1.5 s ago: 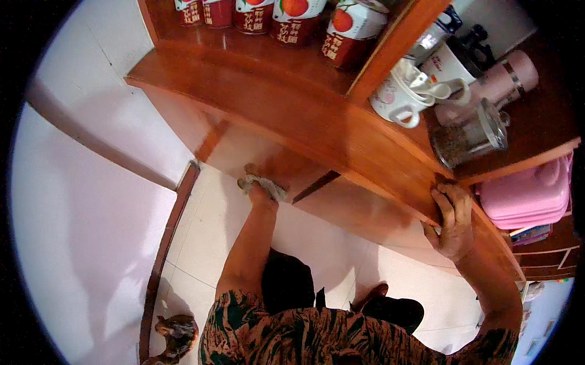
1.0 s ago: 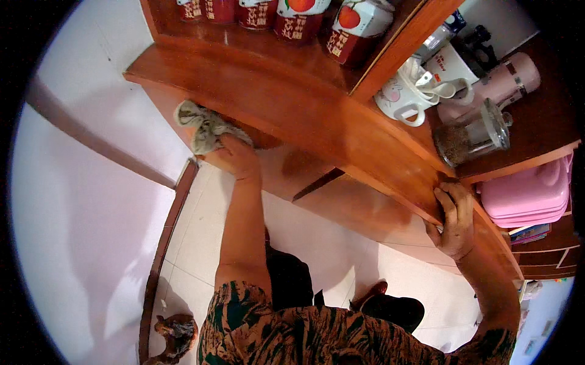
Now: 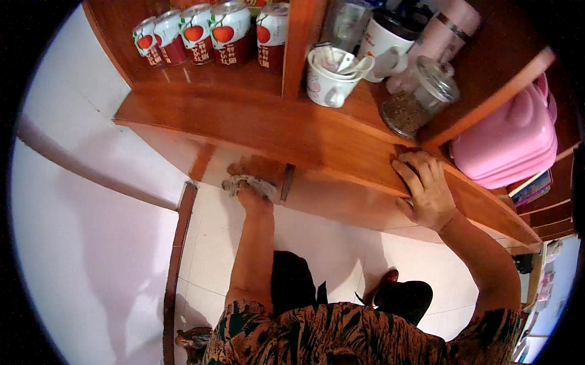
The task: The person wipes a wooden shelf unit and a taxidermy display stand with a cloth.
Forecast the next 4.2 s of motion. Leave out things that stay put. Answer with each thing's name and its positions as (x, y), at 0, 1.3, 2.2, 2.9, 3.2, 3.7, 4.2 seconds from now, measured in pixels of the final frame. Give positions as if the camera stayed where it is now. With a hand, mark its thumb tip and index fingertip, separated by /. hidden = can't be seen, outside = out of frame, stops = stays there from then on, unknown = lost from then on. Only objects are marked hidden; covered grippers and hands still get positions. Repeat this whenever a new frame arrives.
grey-beige cleaning cloth: (249, 185) (266, 202) (258, 182) (285, 173) (258, 125) (444, 191) (308, 134)
left hand: (245, 174)/(248, 166) (268, 195)/(263, 195) (244, 173)/(249, 166) (286, 173)/(276, 163) (274, 145)/(257, 121) (444, 210)/(442, 191) (300, 146)/(294, 126)
right hand: (401, 200)/(399, 163) (403, 198)/(403, 164) (398, 197)/(396, 162) (398, 214)/(408, 183) (410, 280)/(415, 270) (409, 295)/(412, 293) (412, 247)/(419, 234)

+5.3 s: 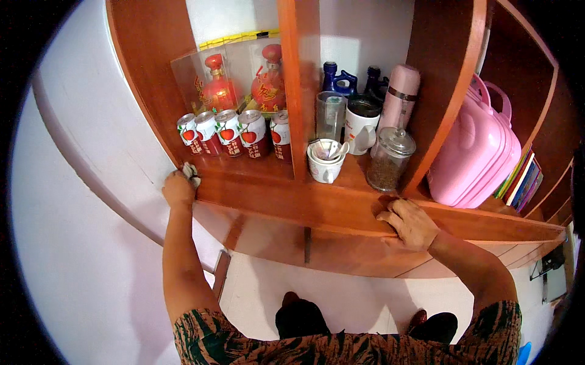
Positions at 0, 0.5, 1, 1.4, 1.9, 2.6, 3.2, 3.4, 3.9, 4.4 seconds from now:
grey-beige cleaning cloth: (189, 173) (210, 171) (201, 161) (251, 171) (271, 188) (290, 194) (214, 159) (220, 162) (269, 171) (256, 175)
left hand: (189, 179)/(182, 176) (206, 181)/(201, 163) (199, 165)/(195, 162) (254, 179)/(252, 165) (262, 198)/(264, 181) (287, 207)/(282, 195) (212, 170)/(206, 159) (227, 169)/(219, 163) (279, 179)/(272, 166) (253, 189)/(250, 169)

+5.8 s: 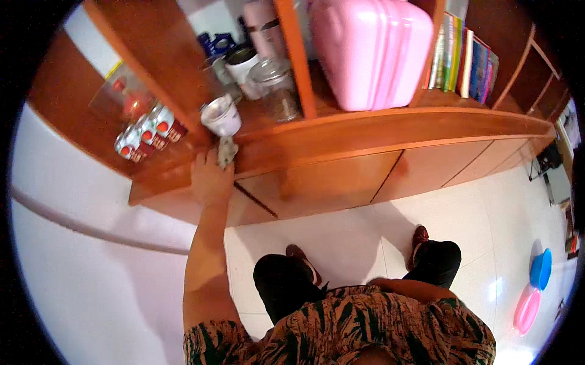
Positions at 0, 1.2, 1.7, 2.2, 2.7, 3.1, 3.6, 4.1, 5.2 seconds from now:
grey-beige cleaning cloth: (226, 151) (189, 178) (298, 143) (419, 122) (361, 126) (433, 125) (474, 126) (430, 102) (448, 103)
left hand: (229, 163)/(215, 151) (195, 178)/(181, 180) (304, 156)/(292, 142) (416, 130)/(408, 123) (360, 141)/(352, 128) (433, 135)/(427, 124) (469, 133)/(468, 122) (428, 109)/(425, 93) (450, 110)/(445, 100)
right hand: (371, 284)/(373, 283) (401, 210)/(401, 210) (408, 263)/(405, 260) (415, 260)/(410, 256) (449, 248)/(447, 242) (492, 223)/(494, 226) (492, 220)/(493, 222) (493, 223)/(495, 225) (492, 227)/(492, 225)

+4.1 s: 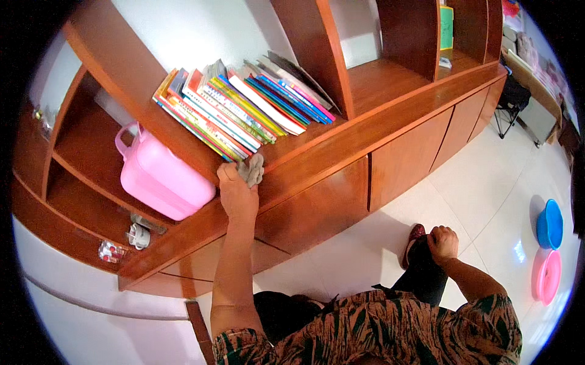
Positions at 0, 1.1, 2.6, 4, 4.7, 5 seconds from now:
grey-beige cleaning cloth: (250, 170) (287, 149) (200, 229) (386, 124) (225, 214) (239, 202)
left hand: (253, 176)/(238, 166) (292, 155)/(283, 148) (207, 237)/(197, 230) (387, 133)/(385, 121) (227, 226)/(221, 210) (243, 210)/(233, 203)
right hand: (430, 235)/(435, 236) (432, 239)/(434, 236) (428, 236)/(432, 235) (425, 235)/(428, 235) (424, 234)/(427, 233) (415, 234)/(416, 231)

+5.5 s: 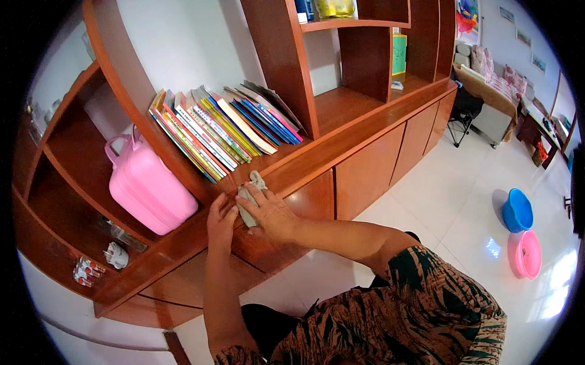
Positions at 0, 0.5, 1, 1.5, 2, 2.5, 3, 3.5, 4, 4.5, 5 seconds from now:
grey-beige cleaning cloth: (250, 198) (273, 179) (335, 140) (361, 122) (362, 128) (383, 135) (360, 166) (401, 138) (394, 175) (375, 207) (354, 200)
left hand: (231, 206)/(232, 199) (226, 205)/(219, 214) (222, 205)/(217, 214) (220, 207)/(215, 218) (216, 209)/(212, 219) (218, 208)/(214, 218) (218, 206)/(212, 214) (212, 211)/(208, 219) (201, 223)/(189, 224) (191, 225)/(186, 222) (217, 212)/(214, 219)
right hand: (255, 229)/(240, 196) (282, 196)/(271, 180) (338, 157)/(329, 149) (373, 131)/(367, 122) (369, 139)/(361, 132) (381, 149)/(388, 134) (357, 176)/(367, 164) (399, 143)/(408, 134) (392, 178)/(401, 174) (375, 203)/(378, 204) (356, 196)/(349, 197)

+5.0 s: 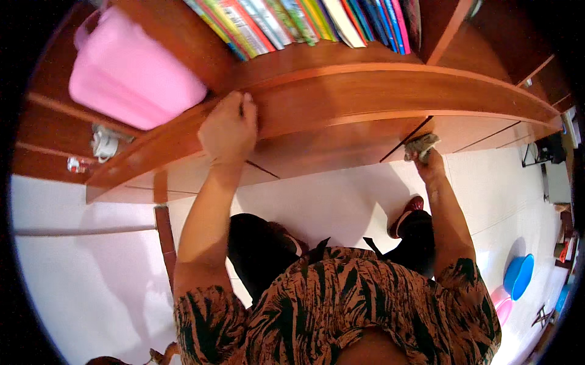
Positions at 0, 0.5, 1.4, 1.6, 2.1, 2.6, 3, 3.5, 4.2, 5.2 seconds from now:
grey-beige cleaning cloth: (420, 146) (429, 122) (388, 169) (409, 176) (444, 159) (407, 170) (448, 145) (409, 135) (385, 125) (360, 121)
left hand: (247, 96)/(240, 104) (250, 87)/(243, 93) (227, 105)/(218, 103) (244, 85)/(236, 84) (218, 111)/(210, 108) (207, 119)/(201, 116) (241, 101)/(230, 101) (260, 88)/(250, 95) (190, 162)/(180, 144) (197, 162)/(182, 138)
right hand: (426, 144)/(418, 139) (431, 117)/(434, 117) (385, 161)/(390, 162) (412, 174)/(413, 172) (447, 156)/(452, 156) (411, 165)/(409, 165) (450, 144)/(459, 142) (405, 135)/(425, 124) (392, 119)/(394, 115) (379, 112)/(369, 102)

